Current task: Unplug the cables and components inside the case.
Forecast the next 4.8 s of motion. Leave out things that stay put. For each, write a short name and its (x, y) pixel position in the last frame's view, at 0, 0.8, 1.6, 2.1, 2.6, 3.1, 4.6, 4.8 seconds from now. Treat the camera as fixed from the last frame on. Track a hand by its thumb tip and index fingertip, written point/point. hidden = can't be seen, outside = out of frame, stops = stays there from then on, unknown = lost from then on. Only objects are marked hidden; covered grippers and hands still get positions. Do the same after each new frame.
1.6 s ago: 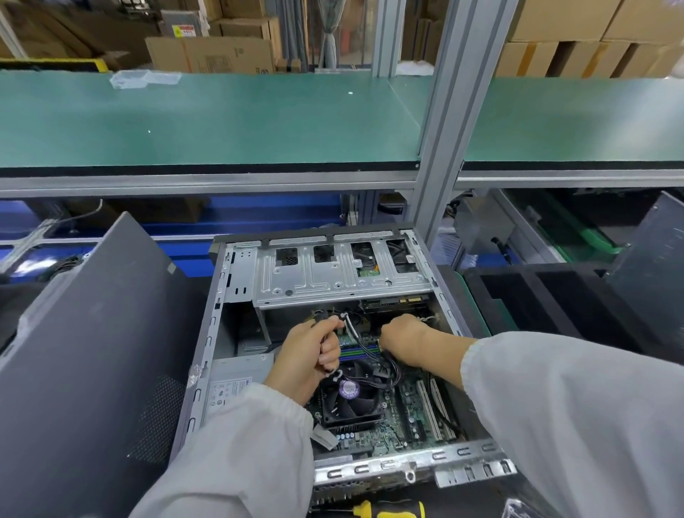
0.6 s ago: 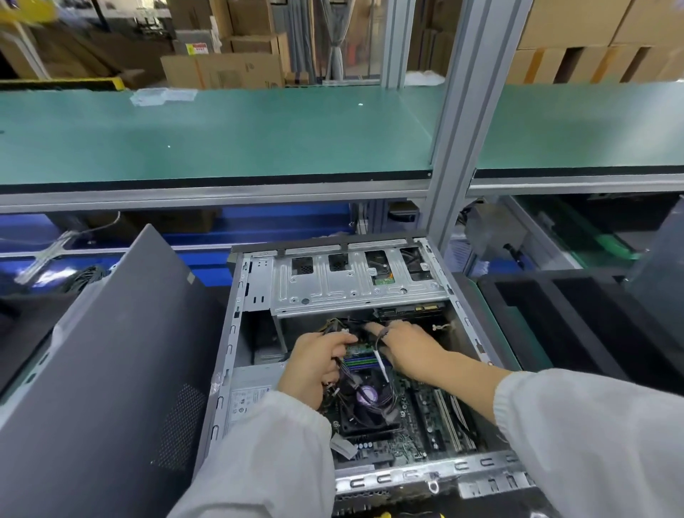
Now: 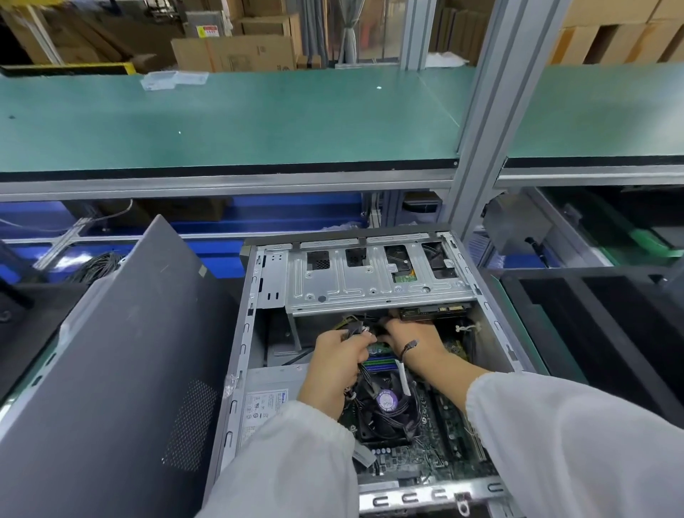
black cable bundle: (376, 387) (378, 389) (378, 390) (502, 400) outside outside hidden hidden
left hand: (366, 336)/(373, 342) (369, 339)/(375, 344) (368, 330)/(377, 342) (435, 282)/(441, 340) outside outside (343, 337)/(335, 355) (343, 349)/(324, 368)
right hand: (379, 332)/(383, 325) (387, 331)/(385, 321) (379, 337)/(392, 337) (584, 327)/(512, 322) outside outside (381, 344)/(376, 328) (380, 340)/(380, 334)

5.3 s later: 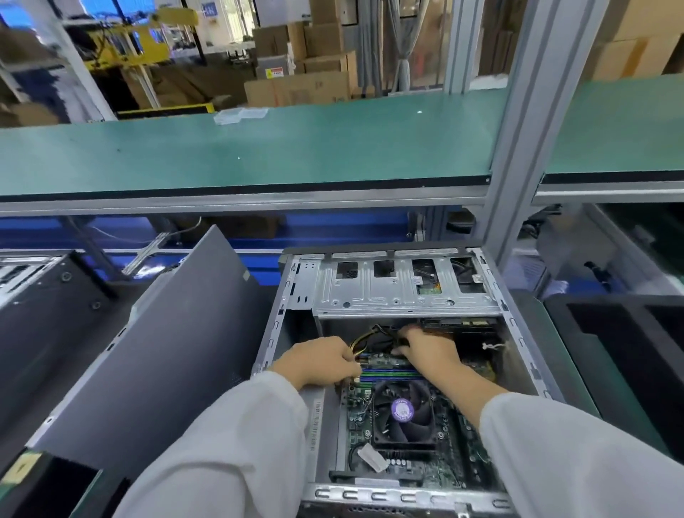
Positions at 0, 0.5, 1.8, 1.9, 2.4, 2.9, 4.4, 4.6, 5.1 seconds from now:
left hand: (357, 365)/(345, 378) (349, 341)/(350, 339) (350, 351)/(353, 350) (346, 347)/(350, 350) (349, 342)/(351, 344) (348, 343)/(349, 345) (334, 341)/(341, 345) (335, 342)/(340, 342) (342, 342)/(344, 342)
right hand: (396, 349)/(397, 337) (403, 349)/(400, 339) (405, 353)/(401, 346) (427, 345)/(427, 349) (427, 349)/(423, 334) (436, 345)/(421, 326) (352, 353)/(350, 343) (349, 358)/(348, 346) (385, 356)/(366, 343)

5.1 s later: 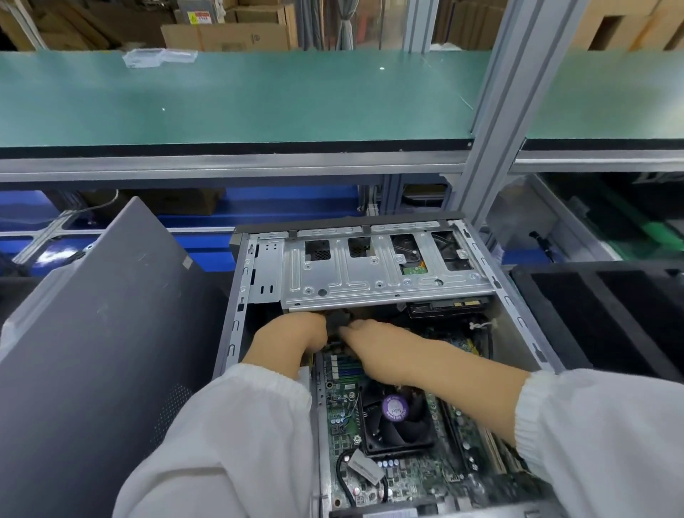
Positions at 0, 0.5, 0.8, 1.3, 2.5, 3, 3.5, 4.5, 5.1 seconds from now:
left hand: (314, 333)/(315, 331) (454, 351)/(449, 346) (459, 334)/(459, 346) (452, 327)/(444, 334) (459, 322)/(451, 322) unknown
right hand: (365, 346)/(342, 332) (496, 285)/(482, 287) (497, 285)/(484, 269) (496, 288)/(481, 271) stops

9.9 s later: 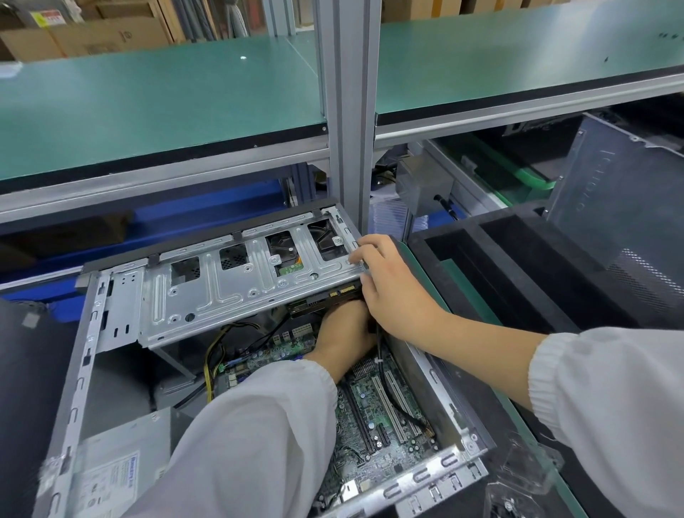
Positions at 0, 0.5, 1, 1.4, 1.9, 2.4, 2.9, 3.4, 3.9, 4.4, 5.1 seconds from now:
left hand: (372, 328)/(369, 330) (376, 331)/(370, 326) (376, 328)/(370, 328) (377, 329)/(373, 325) (355, 321)/(358, 333) (353, 320)/(353, 330) (334, 355)/(330, 335) (307, 358)/(289, 342) (307, 367)/(291, 343) stops
right hand: (366, 273)/(352, 260) (366, 273)/(350, 260) (367, 274)/(349, 260) (367, 272)/(349, 260) (367, 346)/(364, 344) (377, 350)/(366, 333) (361, 346)/(353, 338) (357, 332)/(351, 328) (363, 329)/(355, 323) (368, 336)/(364, 333) (375, 414)/(380, 403)

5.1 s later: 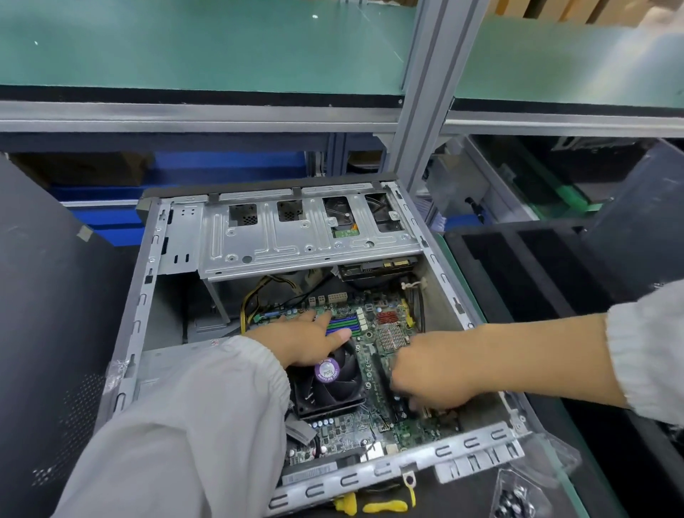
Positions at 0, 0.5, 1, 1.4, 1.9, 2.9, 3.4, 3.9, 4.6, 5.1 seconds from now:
black cable with orange connector: (438, 368) (437, 367) (450, 355) (452, 351) (445, 354) (448, 351) (452, 352) (452, 348) (452, 346) (401, 349)
right hand: (410, 385)/(413, 376) (417, 390)/(412, 392) (427, 387)/(425, 391) (428, 384)/(424, 387) (425, 384)/(426, 392) (431, 385)/(432, 393) (433, 386)/(432, 397) (435, 386)/(430, 392) (433, 386)/(428, 392) (404, 389)/(427, 360)

